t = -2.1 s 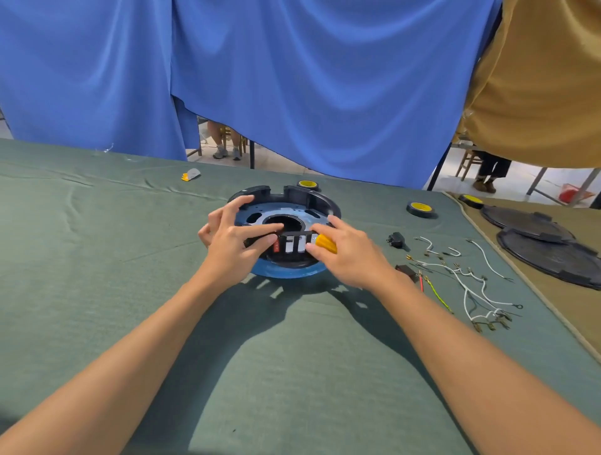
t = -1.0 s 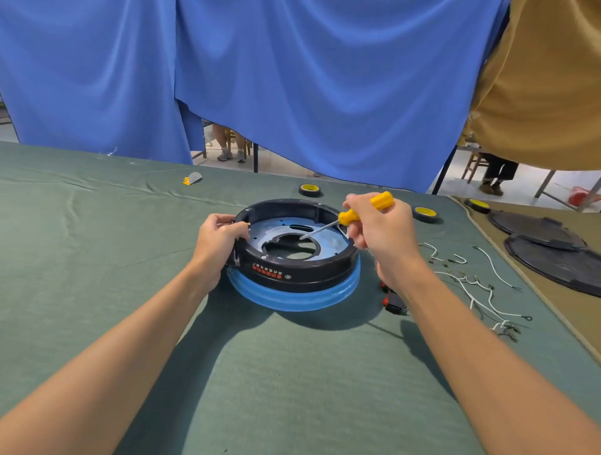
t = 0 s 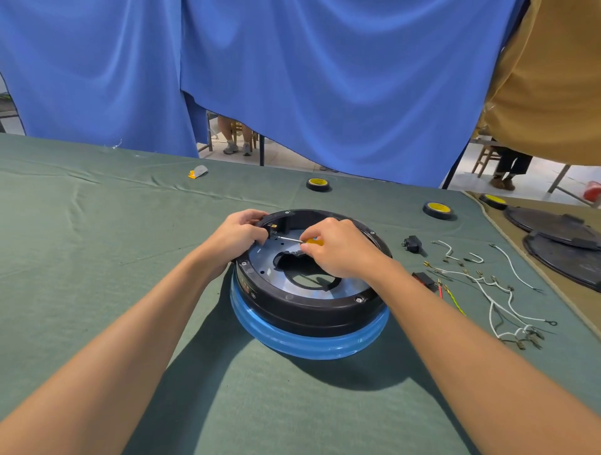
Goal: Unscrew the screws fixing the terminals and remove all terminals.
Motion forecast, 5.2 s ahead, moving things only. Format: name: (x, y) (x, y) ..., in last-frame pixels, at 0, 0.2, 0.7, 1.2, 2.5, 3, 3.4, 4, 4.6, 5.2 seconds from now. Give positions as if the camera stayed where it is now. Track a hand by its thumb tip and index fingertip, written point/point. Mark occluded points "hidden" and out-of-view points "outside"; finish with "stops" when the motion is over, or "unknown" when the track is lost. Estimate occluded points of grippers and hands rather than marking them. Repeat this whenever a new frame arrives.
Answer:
round black and blue heating plate housing: (310, 282) (310, 282) (311, 282) (312, 283) (312, 284) (314, 285) (314, 284) (300, 259) (304, 250) (311, 246)
yellow-handled screwdriver: (311, 242) (312, 241) (304, 242) (311, 236) (297, 243) (292, 245) (301, 244) (362, 254) (366, 247) (383, 245)
black and red rocker switch: hidden hidden hidden hidden hidden hidden (256, 221) hidden hidden (346, 243)
left hand: (260, 243)/(274, 223) (257, 245)/(275, 223) (254, 247)/(277, 224) (255, 246)/(276, 224) (254, 246)/(276, 226) (256, 246)/(276, 226) (257, 242)/(265, 216) (245, 228)/(244, 215) (242, 215)/(238, 232) (270, 224)/(263, 230)
right hand: (301, 239)/(297, 241) (302, 240)/(303, 248) (304, 242)/(314, 261) (314, 236)/(319, 254) (301, 245)/(302, 259) (291, 240)/(291, 260) (297, 244)/(298, 257) (339, 244)/(354, 245) (347, 232)/(366, 234) (355, 233)/(375, 260)

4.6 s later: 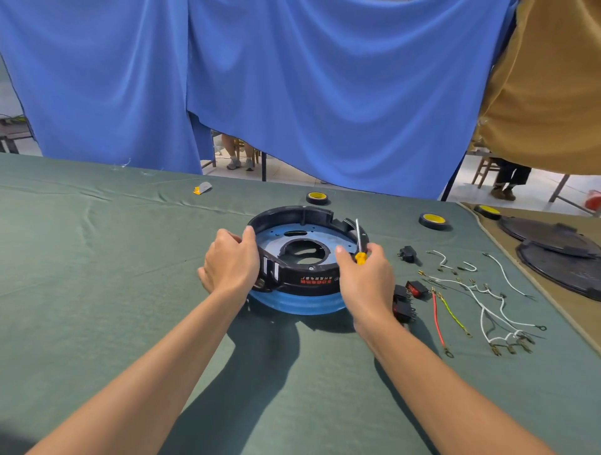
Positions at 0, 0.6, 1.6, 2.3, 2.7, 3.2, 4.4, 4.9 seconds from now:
round black and blue heating plate housing: (302, 260) (308, 256) (266, 256) stops
yellow-handled screwdriver: (361, 256) (375, 254) (353, 269) (341, 258) (342, 252) (345, 272) (374, 238) (359, 247)
left hand: (244, 228)/(240, 244) (269, 236)/(263, 242) (318, 249)/(298, 269) (328, 259)/(319, 257) (324, 260)/(317, 261) (334, 265)/(330, 249) (330, 267)/(326, 250) (324, 266)/(327, 247)
right hand: (342, 243)/(361, 245) (349, 244)/(369, 269) (352, 261)/(345, 276) (347, 270)/(332, 252) (346, 263)/(333, 267) (354, 282)/(343, 276) (350, 232)/(363, 238) (342, 245)/(339, 241)

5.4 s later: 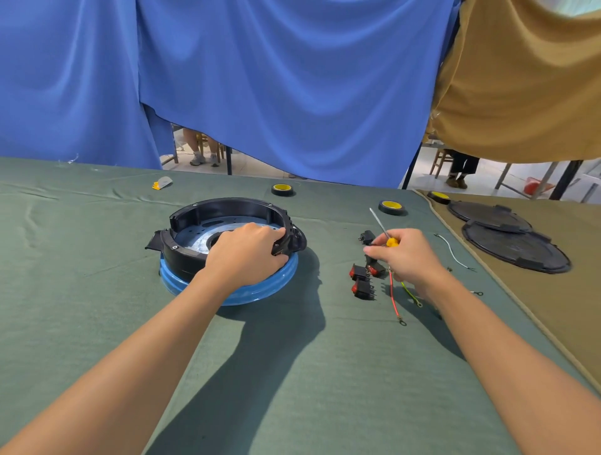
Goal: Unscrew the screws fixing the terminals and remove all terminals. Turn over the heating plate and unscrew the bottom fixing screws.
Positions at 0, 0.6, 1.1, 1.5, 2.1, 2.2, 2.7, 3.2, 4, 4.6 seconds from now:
round black and blue heating plate housing: (229, 250) (229, 250) (229, 250) (229, 249) (261, 201) (261, 194) (272, 192) (273, 221) (269, 238) (271, 237)
yellow-handled screwdriver: (391, 241) (386, 271) (385, 265) (334, 261) (336, 203) (334, 195) (358, 201) (360, 223) (351, 227) (348, 237)
black and red rocker switch: (371, 258) (379, 284) (379, 285) hidden hidden hidden (385, 286) stops
left hand: (283, 250)/(277, 245) (284, 249)/(278, 242) (289, 250)/(273, 243) (278, 261)/(263, 248) (319, 213)/(266, 155) (307, 210)/(262, 145) (268, 139)/(254, 150) (225, 187)/(221, 205) (221, 217)/(207, 193) (261, 215)/(257, 221)
right hand: (362, 248)/(371, 251) (371, 276)/(374, 280) (372, 270)/(377, 278) (319, 259)/(321, 274) (311, 184)/(313, 187) (308, 173)/(310, 178) (334, 194)/(338, 201) (337, 227)/(346, 228) (323, 222)/(338, 231) (321, 229)/(332, 239)

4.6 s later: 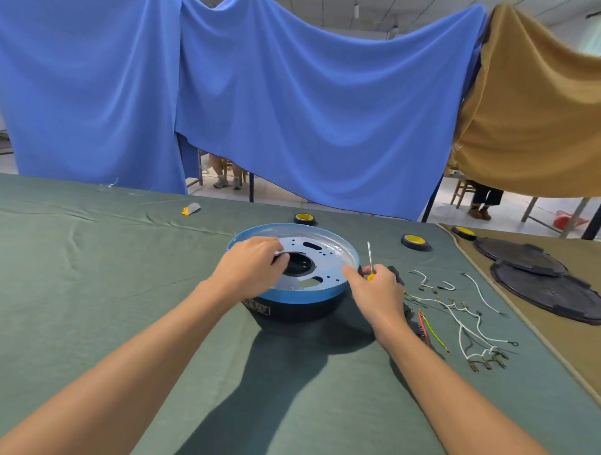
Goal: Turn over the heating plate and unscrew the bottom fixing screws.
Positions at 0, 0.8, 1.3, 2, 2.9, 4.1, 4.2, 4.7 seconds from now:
round black and blue heating plate housing: (294, 270) (283, 275) (276, 284) stops
yellow-handled screwdriver: (372, 275) (362, 270) (359, 254) (354, 238) (339, 236) (335, 231) (339, 234) (340, 235)
left hand: (286, 249)/(281, 253) (325, 280)/(298, 287) (330, 282)/(309, 279) (328, 271)/(326, 266) stops
right hand: (345, 265)/(356, 276) (340, 274)/(345, 279) (352, 258)/(355, 262) (346, 229)/(352, 234) (328, 231)/(347, 234) (327, 235)/(333, 233) (315, 223)/(348, 228) (316, 222)/(348, 231)

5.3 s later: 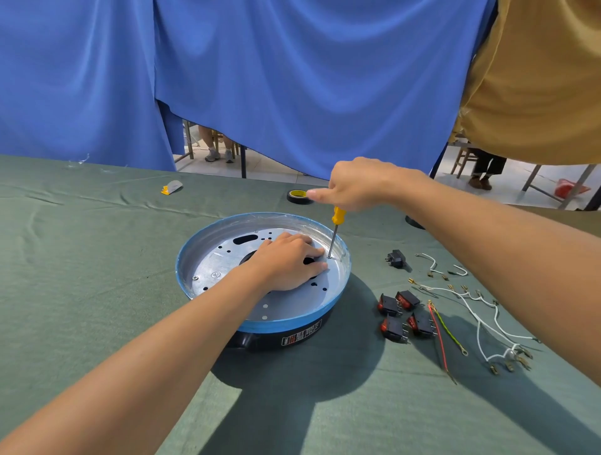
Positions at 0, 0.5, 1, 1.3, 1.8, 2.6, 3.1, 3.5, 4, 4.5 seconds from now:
right hand: (310, 194)/(349, 197) (305, 193)/(344, 194) (323, 196)/(342, 201) (320, 208)/(337, 206) (313, 202)/(344, 203) (328, 209)/(333, 207) (327, 210)/(336, 208) (324, 209)/(342, 209) (331, 202)/(353, 212) (323, 201)/(355, 215)

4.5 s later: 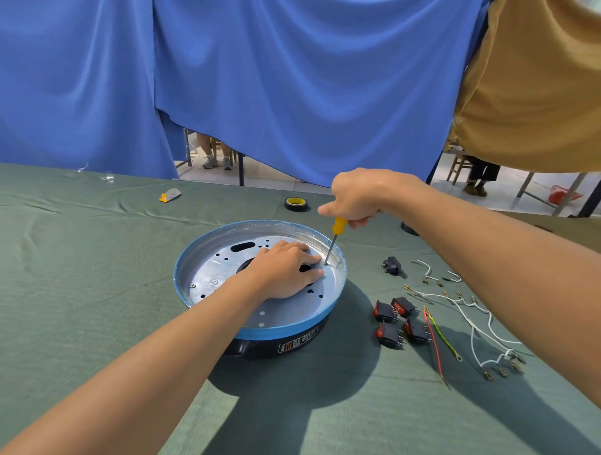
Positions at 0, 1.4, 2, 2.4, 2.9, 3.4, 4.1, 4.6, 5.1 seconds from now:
right hand: (319, 208)/(350, 222) (310, 205)/(346, 221) (311, 205)/(345, 212) (309, 213)/(339, 217) (312, 223)/(335, 222) (333, 232)/(329, 228) (332, 230)/(332, 226) (324, 216)/(347, 229) (312, 221)/(347, 223)

